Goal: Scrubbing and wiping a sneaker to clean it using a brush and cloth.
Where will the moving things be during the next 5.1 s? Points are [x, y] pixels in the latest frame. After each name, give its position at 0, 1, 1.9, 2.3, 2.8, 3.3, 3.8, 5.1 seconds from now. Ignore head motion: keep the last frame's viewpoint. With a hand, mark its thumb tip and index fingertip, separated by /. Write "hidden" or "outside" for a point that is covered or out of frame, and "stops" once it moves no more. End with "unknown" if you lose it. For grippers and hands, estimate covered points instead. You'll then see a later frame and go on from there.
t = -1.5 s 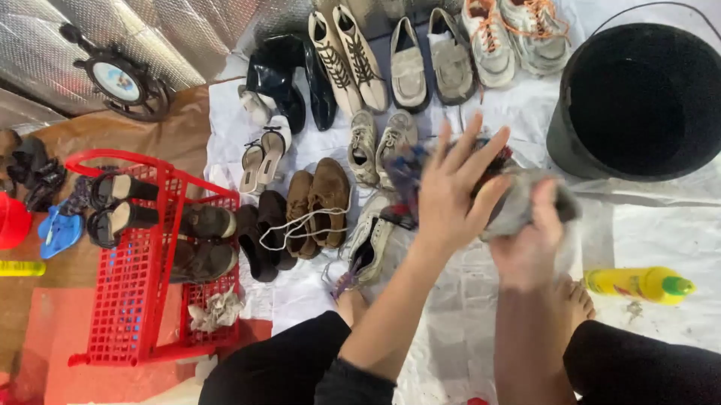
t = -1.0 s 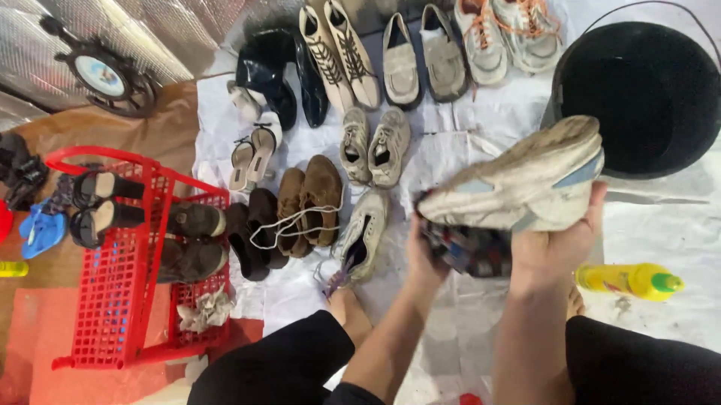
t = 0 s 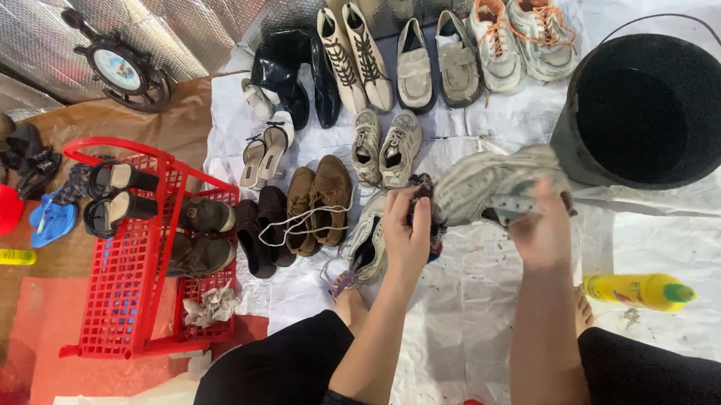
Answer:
dirty white laceless sneaker with blue trim: [498, 186] [514, 177] [472, 197] [473, 221] [467, 230] [465, 230] [476, 223] [499, 269]
dark plaid cloth: [426, 214] [423, 241] [390, 292] [180, 265] [115, 300] [93, 302] [101, 302] [101, 302]
purple toothbrush: [344, 280] [344, 280] [344, 280] [344, 280] [344, 280] [344, 280] hidden [604, 133]
left hand: [418, 193]/[427, 199] [409, 215]/[405, 233] [412, 271]/[425, 256] [174, 243]/[186, 222] [85, 299]/[42, 299] [145, 284]/[105, 280] [372, 296]/[365, 257] [582, 149]/[575, 154]
right hand: [541, 181]/[525, 169] [588, 189]/[561, 167] [488, 192]/[489, 199] [471, 247]/[482, 242] [484, 245]/[484, 239] [498, 236]/[487, 237] [488, 224]/[483, 226] [467, 248]/[467, 253]

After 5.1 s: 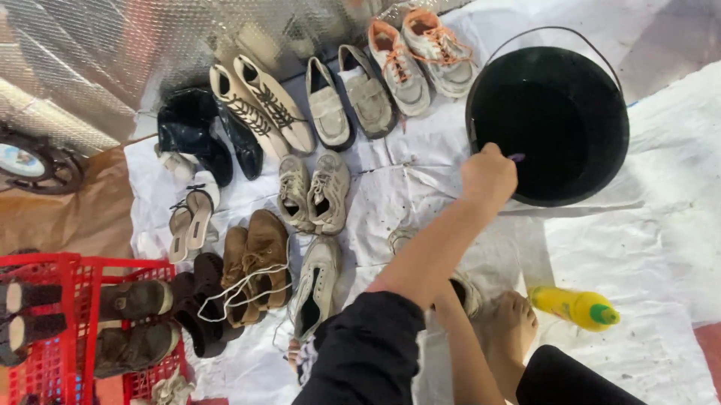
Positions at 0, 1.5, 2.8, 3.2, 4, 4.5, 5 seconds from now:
dirty white laceless sneaker with blue trim: [460, 290] [389, 249] [398, 256] [391, 257] [404, 252] [404, 255] [411, 255]
purple toothbrush: [513, 159] [310, 219] [373, 282] [366, 294] [370, 292] [373, 291] [346, 259]
left hand: [503, 167]/[499, 172] [347, 253]/[327, 241] [352, 298]/[373, 269] [345, 315]/[366, 285] [319, 285]/[327, 259] [356, 291]/[380, 274] [334, 283]/[344, 256]
right hand: [424, 276]/[427, 279] [446, 252]/[395, 236] [392, 262]/[412, 242] [393, 257]/[404, 245] [409, 251]/[417, 237] [408, 249]/[420, 240] [421, 253]/[434, 235]

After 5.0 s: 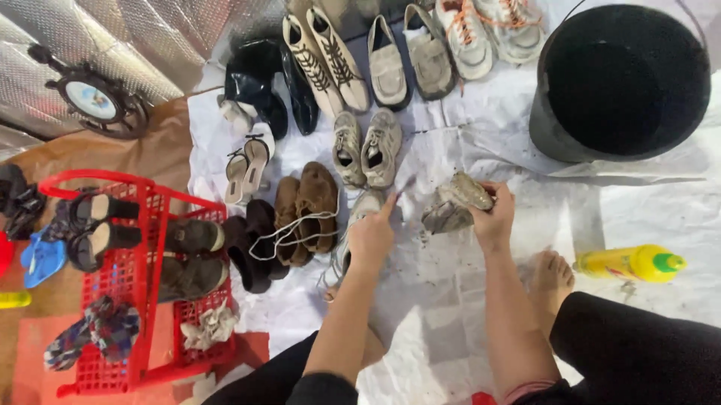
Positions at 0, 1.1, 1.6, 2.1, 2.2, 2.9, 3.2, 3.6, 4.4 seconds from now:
dirty white laceless sneaker with blue trim: [457, 202] [462, 213] [462, 218] [459, 218] [468, 215] [457, 216] [462, 218] [471, 218] [445, 189]
purple toothbrush: [401, 189] [461, 218] [432, 225] [475, 214] [450, 212] [477, 214] [448, 217] [453, 218] [407, 201]
left hand: [380, 222]/[392, 198] [442, 243]/[455, 218] [428, 249]/[427, 227] [464, 251]/[467, 223] [441, 248]/[444, 220] [466, 254]/[469, 225] [437, 253]/[441, 224] [437, 249]/[444, 226] [385, 250]/[393, 214]
right hand: [467, 201]/[482, 183] [486, 199]/[497, 193] [491, 202]/[495, 197] [499, 201]/[501, 199] [499, 199]/[504, 196] [497, 200]/[500, 198] [497, 202]/[501, 199] [505, 204]/[516, 194] [482, 96]/[465, 114]

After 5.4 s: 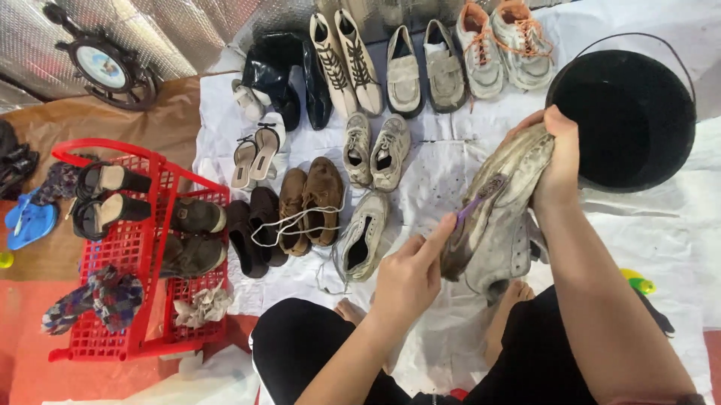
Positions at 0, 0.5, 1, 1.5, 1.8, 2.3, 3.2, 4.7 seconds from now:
dirty white laceless sneaker with blue trim: [501, 211] [484, 222] [470, 226] [472, 219] [471, 217] [476, 206] [463, 218] [393, 196]
purple toothbrush: [473, 202] [464, 192] [456, 185] [451, 207] [452, 185] [448, 196] [442, 184] [335, 142]
left hand: [428, 252]/[453, 221] [428, 244]/[449, 209] [425, 230]/[433, 199] [417, 247]/[430, 218] [414, 233]/[435, 194] [423, 238]/[427, 205] [411, 229]/[432, 193] [333, 180]/[339, 167]
right hand: [551, 109]/[516, 132] [499, 132]/[477, 150] [489, 138]/[471, 158] [506, 128]/[485, 142] [508, 115]/[489, 137] [522, 114]/[522, 134] [482, 122]/[459, 140] [416, 241]/[432, 194]

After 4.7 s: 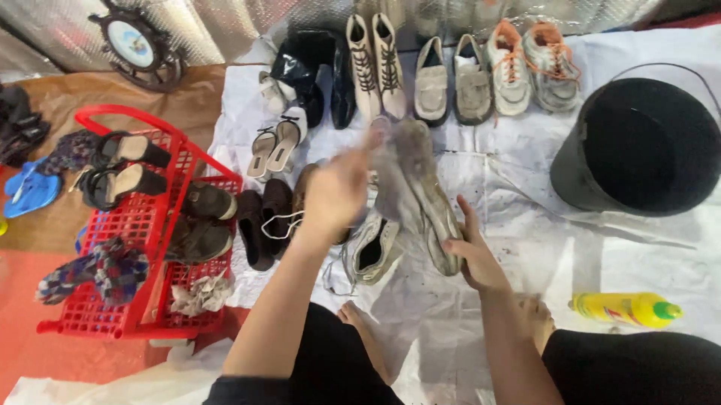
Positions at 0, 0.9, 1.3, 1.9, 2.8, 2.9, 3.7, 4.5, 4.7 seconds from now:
dirty white laceless sneaker with blue trim: [420, 197] [455, 186] [455, 192] [457, 193] [459, 195] [466, 188] [469, 193] [456, 198] [460, 194]
purple toothbrush: [379, 130] [464, 200] [442, 189] [452, 198] [441, 176] [464, 203] [476, 223] [447, 186] [467, 222]
left hand: [372, 168]/[378, 157] [417, 216]/[452, 198] [405, 200]/[438, 187] [411, 213]/[443, 199] [408, 211]/[430, 191] [419, 228]/[447, 212] [425, 237]/[455, 228] [408, 209]/[433, 189] [414, 235]/[446, 224]
right hand: [442, 244]/[459, 199] [474, 234]/[487, 200] [472, 236]/[478, 205] [479, 237]/[483, 208] [483, 239]/[480, 208] [492, 235]/[480, 214] [497, 236]/[478, 218] [479, 236]/[462, 221] [483, 239]/[468, 225]

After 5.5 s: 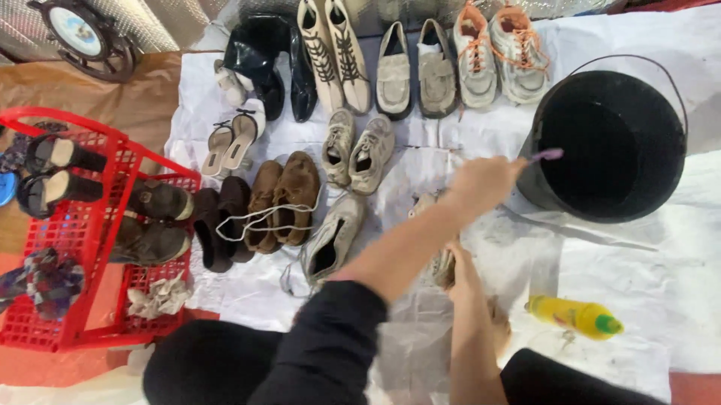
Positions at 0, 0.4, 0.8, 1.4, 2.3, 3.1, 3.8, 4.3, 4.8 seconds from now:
dirty white laceless sneaker with blue trim: [436, 242] [431, 231] [451, 224] [395, 203] [403, 215] [412, 231] [414, 213] [410, 205] [378, 213]
dark plaid cloth: [41, 286] [41, 286] [41, 286] [41, 286] [41, 286] [41, 286] [41, 286] [30, 289] [347, 170]
purple toothbrush: [540, 156] [515, 154] [488, 152] [369, 207] [325, 173] [357, 204] [200, 175] [75, 225] [369, 101]
left hand: [505, 171]/[518, 168] [566, 209]/[559, 217] [446, 188]/[465, 162] [334, 231]/[358, 214] [296, 212]/[308, 189] [324, 224]/[344, 205] [198, 195]/[189, 176] [82, 254]/[76, 246] [355, 144]/[347, 134]
right hand: [444, 241]/[445, 254] [459, 224]/[458, 238] [452, 227]/[453, 241] [423, 245]/[423, 219] [446, 254]/[432, 246] [442, 260]/[437, 244] [450, 240]/[439, 235] [438, 250]/[447, 210] [385, 253]/[412, 210]

